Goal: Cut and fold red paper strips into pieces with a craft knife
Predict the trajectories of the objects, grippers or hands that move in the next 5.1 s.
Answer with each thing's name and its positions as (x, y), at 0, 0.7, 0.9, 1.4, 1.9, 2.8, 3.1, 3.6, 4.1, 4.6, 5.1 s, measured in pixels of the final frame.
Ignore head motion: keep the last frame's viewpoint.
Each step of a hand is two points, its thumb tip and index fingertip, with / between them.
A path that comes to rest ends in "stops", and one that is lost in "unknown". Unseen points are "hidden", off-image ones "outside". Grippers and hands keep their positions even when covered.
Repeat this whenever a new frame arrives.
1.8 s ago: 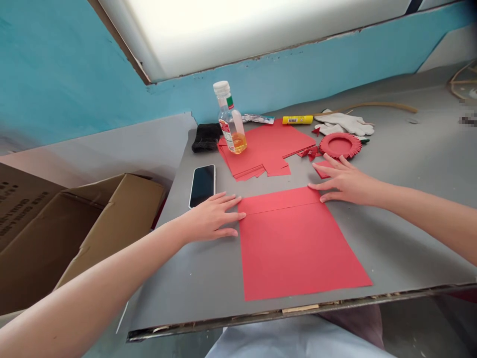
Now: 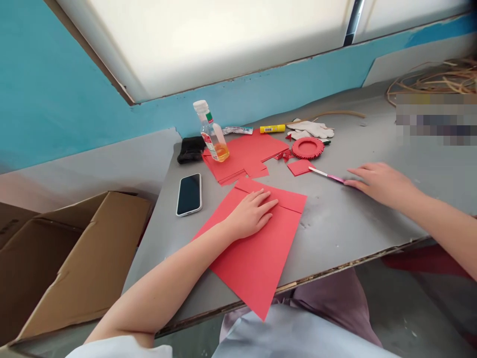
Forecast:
purple craft knife: (343, 181) (332, 229) (335, 220) (334, 223) (339, 208) (328, 202) (325, 202) (319, 198) (308, 194) (294, 189) (282, 183)
left hand: (273, 216)/(278, 202) (281, 232)/(285, 204) (281, 232)/(287, 205) (280, 233)/(287, 205) (290, 243)/(293, 208) stops
right hand: (343, 181)/(344, 178) (372, 239)/(338, 228) (373, 231)/(338, 219) (370, 233)/(338, 223) (368, 216)/(339, 208) (360, 208)/(330, 203) (359, 208)/(327, 202) (351, 204)/(322, 200) (336, 198)/(308, 195) (315, 193)/(294, 189) (301, 187)/(281, 184)

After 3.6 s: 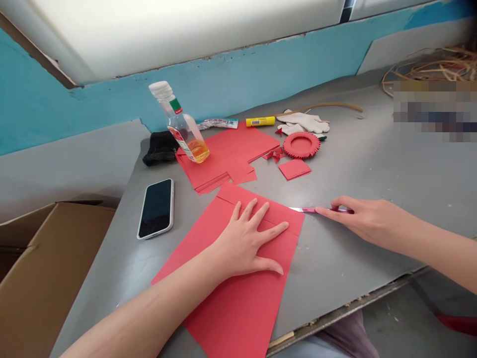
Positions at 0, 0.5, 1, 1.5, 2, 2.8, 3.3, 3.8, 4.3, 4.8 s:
large red paper sheet: (236, 271) (236, 270) (236, 271) (237, 273) hidden hidden (238, 270) (244, 260) (258, 246) (245, 260)
purple craft knife: (317, 210) (304, 205) (287, 199) (272, 191) (265, 188) (253, 184) (249, 182) (301, 195) (298, 189) (295, 173)
red paper strip: hidden hidden hidden hidden hidden hidden hidden (248, 172) (259, 176) (264, 178)
right hand: (354, 216)/(320, 211) (336, 209)/(304, 205) (311, 202)/(286, 197) (295, 194)/(271, 190) (288, 191)/(265, 187) (275, 188)/(255, 183) (274, 187)/(256, 180) (296, 200)/(292, 198) (312, 193)/(303, 187) (310, 180)/(306, 177)

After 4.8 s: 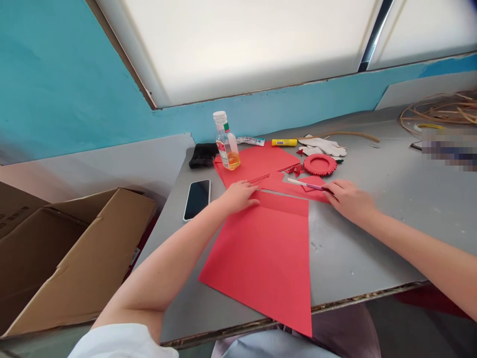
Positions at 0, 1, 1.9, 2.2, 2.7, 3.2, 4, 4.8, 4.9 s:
large red paper sheet: (265, 254) (264, 284) (263, 284) (267, 289) (271, 272) (266, 252) (268, 255) stops
left hand: (261, 201)/(260, 190) (274, 257)/(268, 224) (249, 239)/(244, 213) (252, 236)/(264, 216) (242, 226)/(242, 221) (232, 217)/(234, 226) (258, 261)/(244, 225) (265, 279)/(258, 230) (266, 281)/(258, 231)
right hand: (327, 193)/(323, 191) (283, 238)/(277, 232) (302, 235)/(292, 221) (279, 240)/(272, 227) (265, 221)/(265, 219) (266, 209)/(267, 216) (261, 232)/(253, 218) (268, 228)/(253, 223) (268, 228)/(253, 223)

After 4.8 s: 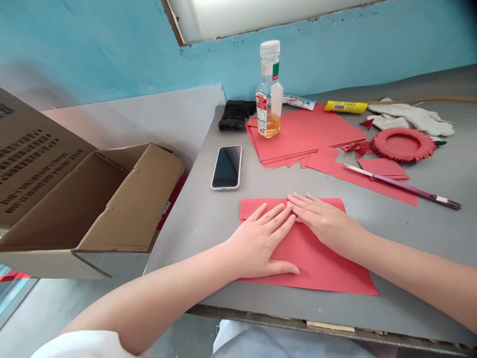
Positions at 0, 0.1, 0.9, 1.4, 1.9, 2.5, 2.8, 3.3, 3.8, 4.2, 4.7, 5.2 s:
right hand: (308, 215)/(290, 205) (310, 215)/(290, 205) (312, 215)/(299, 200) (345, 214)/(338, 193) (315, 221)/(301, 205) (295, 215)/(284, 200) (297, 215)/(285, 200) (298, 215)/(285, 202) (344, 217)/(328, 204) (327, 206)/(314, 203) (297, 212)/(288, 203) (297, 214)/(286, 205)

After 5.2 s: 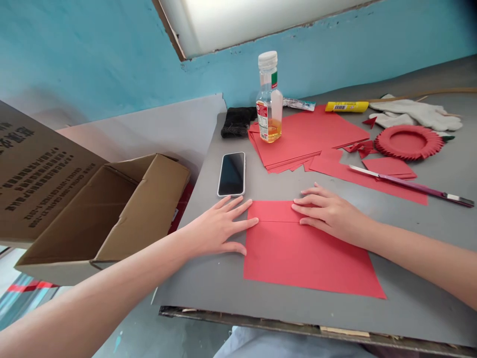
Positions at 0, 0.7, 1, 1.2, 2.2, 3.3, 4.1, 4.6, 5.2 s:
large red paper sheet: (306, 249) (308, 247) (306, 244) (304, 245) (297, 243) (294, 222) (289, 224) (292, 225) (291, 240)
purple craft knife: (409, 185) (409, 185) (409, 185) (409, 185) (409, 185) (409, 185) (402, 235) (396, 221) (397, 226)
left hand: (248, 255)/(260, 221) (312, 258)/(303, 208) unknown
right hand: (303, 218)/(292, 209) (311, 217)/(302, 208) (342, 216)/(328, 206) (348, 216)/(333, 207) (343, 209)/(333, 204) (397, 217)/(374, 214) (420, 237)/(394, 228) (412, 223)/(391, 220) (415, 229)/(396, 228)

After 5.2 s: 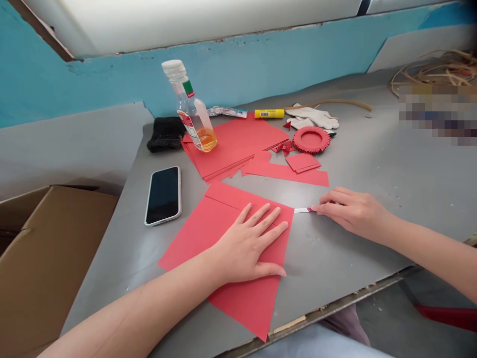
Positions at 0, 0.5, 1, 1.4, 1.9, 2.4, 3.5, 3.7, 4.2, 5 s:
large red paper sheet: (233, 254) (232, 253) (235, 255) (236, 253) (238, 251) hidden (244, 246) (244, 248) (245, 250) (249, 247)
purple craft knife: (314, 210) (299, 204) (281, 196) (264, 190) (261, 188) (256, 188) (230, 179) (231, 180) (278, 171) (335, 186)
red paper strip: hidden hidden hidden hidden hidden hidden (265, 208) (265, 208) (267, 209) (302, 179)
right hand: (325, 209)/(314, 212) (311, 203)/(302, 207) (288, 195)/(283, 198) (270, 189)/(266, 192) (268, 188)/(263, 191) (264, 186)/(259, 190) (238, 179)/(236, 181) (239, 179)/(235, 180) (285, 173)/(279, 171) (278, 202)/(276, 182)

